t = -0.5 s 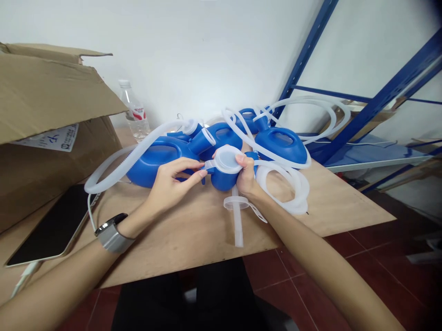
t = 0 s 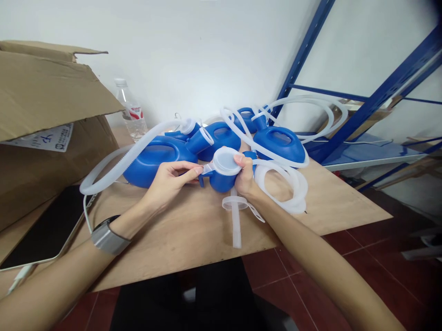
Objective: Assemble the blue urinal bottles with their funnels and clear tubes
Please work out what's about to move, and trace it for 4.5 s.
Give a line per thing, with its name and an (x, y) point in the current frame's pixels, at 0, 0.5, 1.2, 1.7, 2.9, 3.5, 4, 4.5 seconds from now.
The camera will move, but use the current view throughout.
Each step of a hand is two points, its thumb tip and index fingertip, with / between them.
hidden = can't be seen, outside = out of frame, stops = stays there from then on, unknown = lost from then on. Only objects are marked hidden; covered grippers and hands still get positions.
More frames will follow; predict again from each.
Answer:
blue funnel cup with white lid: (223, 173) (220, 173) (221, 170) (210, 172) (200, 177) (202, 174) (205, 184) (206, 181)
clear cap with stem and strap: (235, 206) (235, 206) (235, 206) (235, 206) (235, 206) (235, 206) (246, 195) (238, 132)
left hand: (207, 168)/(205, 169) (202, 169)/(204, 171) (219, 188)/(209, 158) (218, 193)/(197, 152) (204, 186)/(197, 166) (204, 186)/(192, 158) (207, 198)/(211, 165) (202, 183)/(205, 164)

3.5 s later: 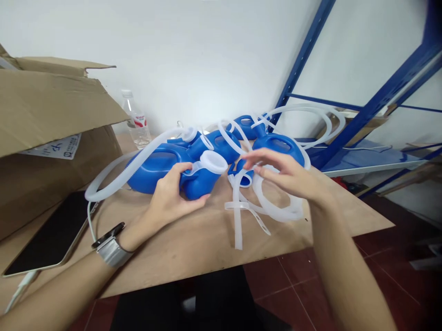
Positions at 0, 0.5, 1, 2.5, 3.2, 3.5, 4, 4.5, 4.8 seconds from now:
blue funnel cup with white lid: (202, 180) (205, 191) (206, 187) (199, 188) stops
clear cap with stem and strap: (237, 208) (246, 202) (238, 143) (209, 142) (202, 138) stops
left hand: (205, 193)/(194, 166) (208, 205)/(212, 173) (203, 190)/(206, 171) (170, 161)/(171, 142) (179, 161)/(176, 147) (185, 166)/(177, 147) stops
right hand: (251, 167)/(238, 159) (240, 192)/(235, 183) (239, 139)/(229, 123) (213, 150)/(206, 130) (206, 138)/(199, 133) (203, 138)/(198, 134) (198, 131)/(199, 142) (199, 123)/(195, 136) (197, 123)/(193, 138)

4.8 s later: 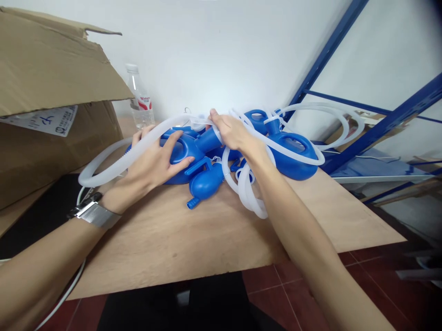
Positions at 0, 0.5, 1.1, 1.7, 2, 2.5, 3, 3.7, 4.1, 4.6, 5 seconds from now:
clear cap with stem and strap: (215, 129) (213, 127) (204, 127) (197, 134) (199, 136) (201, 135) (200, 134) (199, 133) hidden hidden hidden
left hand: (191, 157)/(183, 131) (192, 154)/(183, 133) (193, 156)/(184, 132) (191, 155)/(187, 132) (194, 157)/(197, 138) (192, 162)/(195, 142) (193, 162)/(197, 142) (189, 162)/(195, 143) (195, 160)/(198, 136) (195, 161)/(201, 138) (196, 159)/(203, 134)
right hand: (210, 108)/(203, 126) (209, 110)/(201, 125) (200, 118)/(202, 133) (202, 131)/(192, 132) (204, 132)/(192, 130) (205, 130)/(194, 130) (196, 129)/(198, 135) (201, 129)/(198, 135) unknown

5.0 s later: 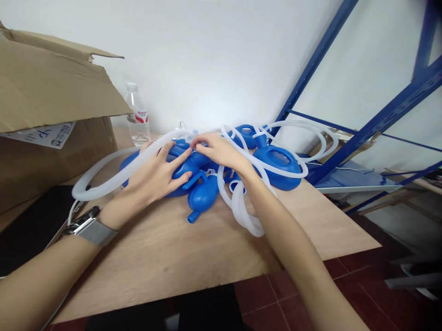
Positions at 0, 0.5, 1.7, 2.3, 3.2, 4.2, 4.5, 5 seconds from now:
clear cap with stem and strap: hidden hidden hidden (192, 144) (191, 146) (191, 146) (211, 146) (211, 146)
left hand: (189, 171)/(196, 148) (187, 173)/(196, 153) (193, 162)/(196, 162) (194, 150)/(190, 155) (187, 152)/(188, 153) (190, 152)/(189, 153) (192, 151)/(193, 154) (207, 141)/(191, 156)
right hand: (197, 145)/(189, 150) (194, 147)/(191, 149) (196, 146)/(188, 145) (194, 147)/(190, 144) (196, 146)/(191, 145) (194, 145)/(192, 145) (205, 134)/(206, 134) (230, 147)/(226, 143)

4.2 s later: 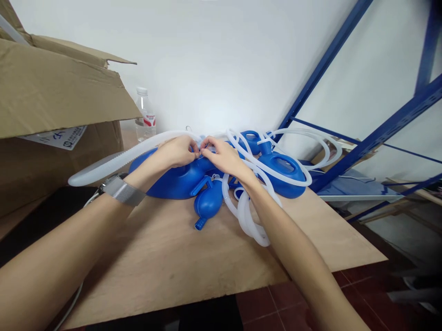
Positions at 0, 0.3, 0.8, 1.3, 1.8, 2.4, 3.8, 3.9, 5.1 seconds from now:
blue funnel cup with white lid: (209, 200) (209, 200) (209, 200) (209, 200) (209, 200) (223, 194) (186, 134) (189, 138) hidden
clear cap with stem and strap: (201, 152) (222, 153) (222, 153) (222, 153) (222, 153) (222, 153) hidden hidden hidden
coiled clear tube: (250, 214) (250, 214) (250, 214) (262, 241) (255, 184) (263, 192) (264, 185) (265, 186) (270, 177)
left hand: (196, 156)/(195, 157) (198, 156)/(199, 159) (215, 147)/(197, 161) (217, 148)/(198, 161) (209, 163)/(197, 158) (228, 201)/(226, 184) (191, 118)/(183, 110) (194, 124)/(186, 113) unknown
right hand: (201, 150)/(199, 150) (213, 140)/(213, 140) (237, 153)/(233, 149) (224, 198)/(236, 201) (227, 186)/(227, 184) (231, 183)/(226, 170) (232, 191)/(226, 183) (232, 191)/(226, 184) (229, 176)/(225, 166)

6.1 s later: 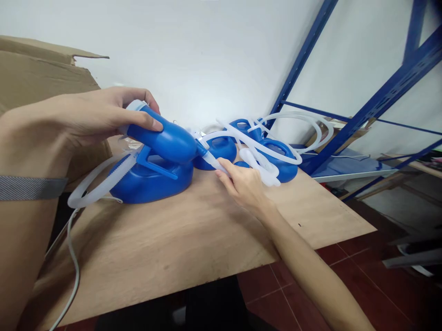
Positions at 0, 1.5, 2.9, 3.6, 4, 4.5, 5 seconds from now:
blue funnel cup with white lid: (166, 139) (178, 150) (182, 148) (173, 138) (174, 139) (172, 133) (187, 144)
coiled clear tube: (258, 165) (250, 171) (258, 172) (256, 170) (258, 171) (255, 168) (258, 163)
left hand: (165, 130)/(159, 118) (177, 148)/(171, 127) (185, 157)/(180, 134) (175, 138)/(169, 119) (175, 134)/(170, 119) (176, 128)/(168, 116) (186, 139)/(182, 124)
right hand: (216, 169)/(215, 162) (220, 174)/(214, 164) (214, 171)/(210, 156) (251, 179)/(244, 180) (244, 176)/(235, 180) (228, 164)/(220, 164) (238, 161)/(237, 163)

